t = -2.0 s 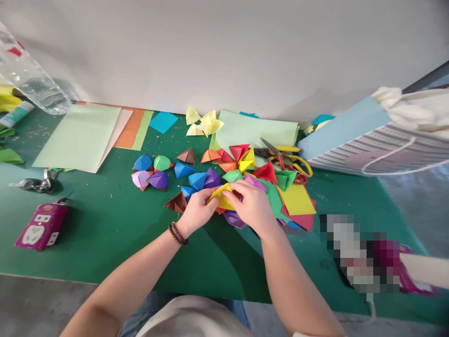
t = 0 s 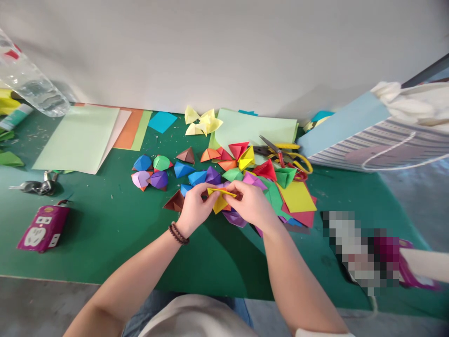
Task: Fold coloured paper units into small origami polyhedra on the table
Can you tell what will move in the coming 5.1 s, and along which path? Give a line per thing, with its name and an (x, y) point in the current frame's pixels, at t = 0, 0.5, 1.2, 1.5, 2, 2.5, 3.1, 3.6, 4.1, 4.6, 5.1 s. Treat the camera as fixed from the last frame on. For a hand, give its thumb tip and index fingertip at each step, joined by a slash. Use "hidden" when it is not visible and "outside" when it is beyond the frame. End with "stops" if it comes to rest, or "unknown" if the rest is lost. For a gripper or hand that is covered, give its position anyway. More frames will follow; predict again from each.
yellow and orange origami piece: (220, 199) (216, 199) (222, 203) (219, 202) (216, 199) (221, 207) (216, 200) (216, 200) (217, 198) (216, 201) (213, 193)
left hand: (218, 192)/(220, 190) (214, 190)/(217, 191) (218, 194)/(224, 195) (215, 194)/(220, 193) (213, 197)/(218, 194) (216, 207)/(224, 198) (218, 201)/(216, 192) (214, 202)/(216, 192) (212, 199)/(223, 194) (215, 206)/(220, 198) (211, 192)/(213, 191)
right hand: (224, 195)/(223, 196) (222, 189)/(220, 188) (224, 192)/(224, 194) (221, 193)/(222, 198) (222, 191)/(224, 197) (227, 203)/(228, 208) (223, 196)/(228, 207) (221, 196)/(225, 206) (223, 196)/(226, 203) (222, 199)/(218, 198) (219, 192)/(215, 195)

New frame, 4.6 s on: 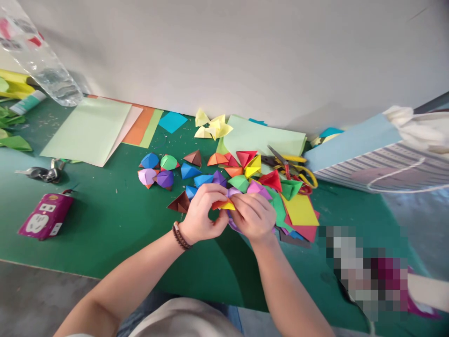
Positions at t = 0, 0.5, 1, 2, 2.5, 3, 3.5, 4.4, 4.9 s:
yellow and orange origami piece: (224, 205) (220, 197) (218, 196) (213, 193) (215, 194) (218, 196) (216, 196) (221, 193) (217, 197)
left hand: (223, 209)/(229, 202) (218, 195)/(221, 195) (217, 191)/(218, 191) (214, 188)/(213, 188) (215, 186)/(212, 188) (218, 188)/(220, 189) (214, 184)/(214, 185) (220, 187)/(218, 179) (217, 185)/(213, 187)
right hand: (229, 203)/(225, 202) (226, 196)/(221, 199) (226, 196)/(227, 203) (223, 192)/(225, 202) (222, 190)/(223, 195) (225, 189)/(222, 194) (224, 190)/(219, 191) (231, 188)/(228, 192) (227, 188)/(224, 189)

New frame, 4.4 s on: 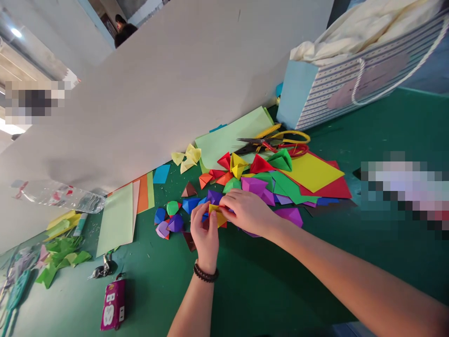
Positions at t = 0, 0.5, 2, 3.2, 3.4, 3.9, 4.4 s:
yellow and orange origami piece: (217, 215) (217, 220) (227, 226) (227, 225) (224, 225) (223, 225) (229, 230)
left hand: (212, 212)/(210, 205) (211, 211)/(212, 213) (222, 216)/(223, 215) (222, 213)/(223, 214) (221, 212)/(222, 213) (218, 212)/(221, 213) (224, 218)/(228, 221)
right hand: (222, 206)/(224, 211) (220, 208)/(218, 210) (224, 218)/(225, 217) (228, 211)/(234, 216) (224, 213)/(227, 216) (223, 213)/(231, 221) (230, 219)/(240, 226)

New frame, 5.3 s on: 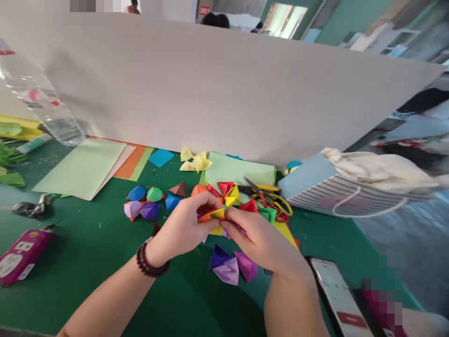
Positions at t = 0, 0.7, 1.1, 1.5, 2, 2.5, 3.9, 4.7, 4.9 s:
left hand: (219, 222)/(222, 215) (216, 221)/(223, 214) (211, 216)/(221, 207) (210, 216)/(222, 198) (205, 219)/(223, 192) (215, 217)/(222, 205) (221, 206)/(222, 211) (215, 209)/(220, 209) (216, 209)/(221, 210)
right hand: (223, 222)/(230, 235) (221, 222)/(236, 237) (219, 216)/(231, 232) (221, 214)/(233, 226) (217, 214)/(230, 230) (218, 214)/(231, 232) (225, 212)/(222, 212) (225, 212)/(222, 211) (227, 212)/(223, 218)

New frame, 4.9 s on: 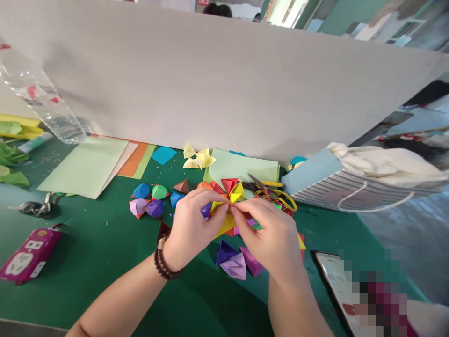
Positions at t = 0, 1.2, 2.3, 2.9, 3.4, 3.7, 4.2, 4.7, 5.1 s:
yellow and orange origami piece: (224, 218) (225, 219) (236, 203) (229, 203) (233, 223) (238, 227) (242, 235) (242, 230) (240, 230)
left hand: (225, 206)/(230, 206) (226, 199)/(225, 199) (247, 212)/(239, 226) (225, 205)/(216, 216) (233, 208)/(234, 213) (238, 208)/(234, 218) (236, 221)/(235, 224) (235, 209)/(232, 220) (236, 214)/(235, 220)
right hand: (236, 208)/(233, 215) (236, 203)/(232, 210) (252, 212)/(253, 213) (244, 204)/(239, 200) (241, 211)/(238, 210) (242, 210)/(239, 210) (243, 215)/(238, 217) (245, 210)/(240, 212) (240, 211)/(239, 211)

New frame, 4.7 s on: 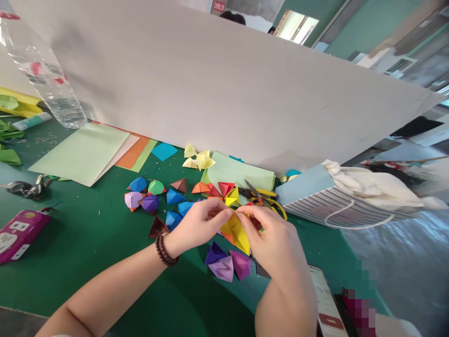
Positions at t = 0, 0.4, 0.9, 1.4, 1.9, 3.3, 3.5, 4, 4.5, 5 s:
yellow and orange origami piece: (236, 231) (234, 231) (240, 238) (242, 249) (239, 243) (236, 216) (232, 215) (230, 215) stops
left hand: (232, 211)/(228, 221) (232, 215)/(230, 222) (234, 222)/(237, 229) (233, 231)/(233, 244) (238, 223)/(235, 231) (222, 198)/(229, 192) (237, 227)/(239, 202) (223, 225)/(242, 206) (231, 225)/(238, 195) (230, 216)/(239, 205)
right hand: (241, 213)/(236, 214) (237, 213)/(235, 213) (241, 220)/(238, 221) (237, 225)/(235, 229) (239, 221)/(235, 221) (253, 219)/(249, 212) (249, 219)/(245, 214) (240, 221)/(236, 220) (244, 216)/(251, 194) (243, 211)/(239, 206)

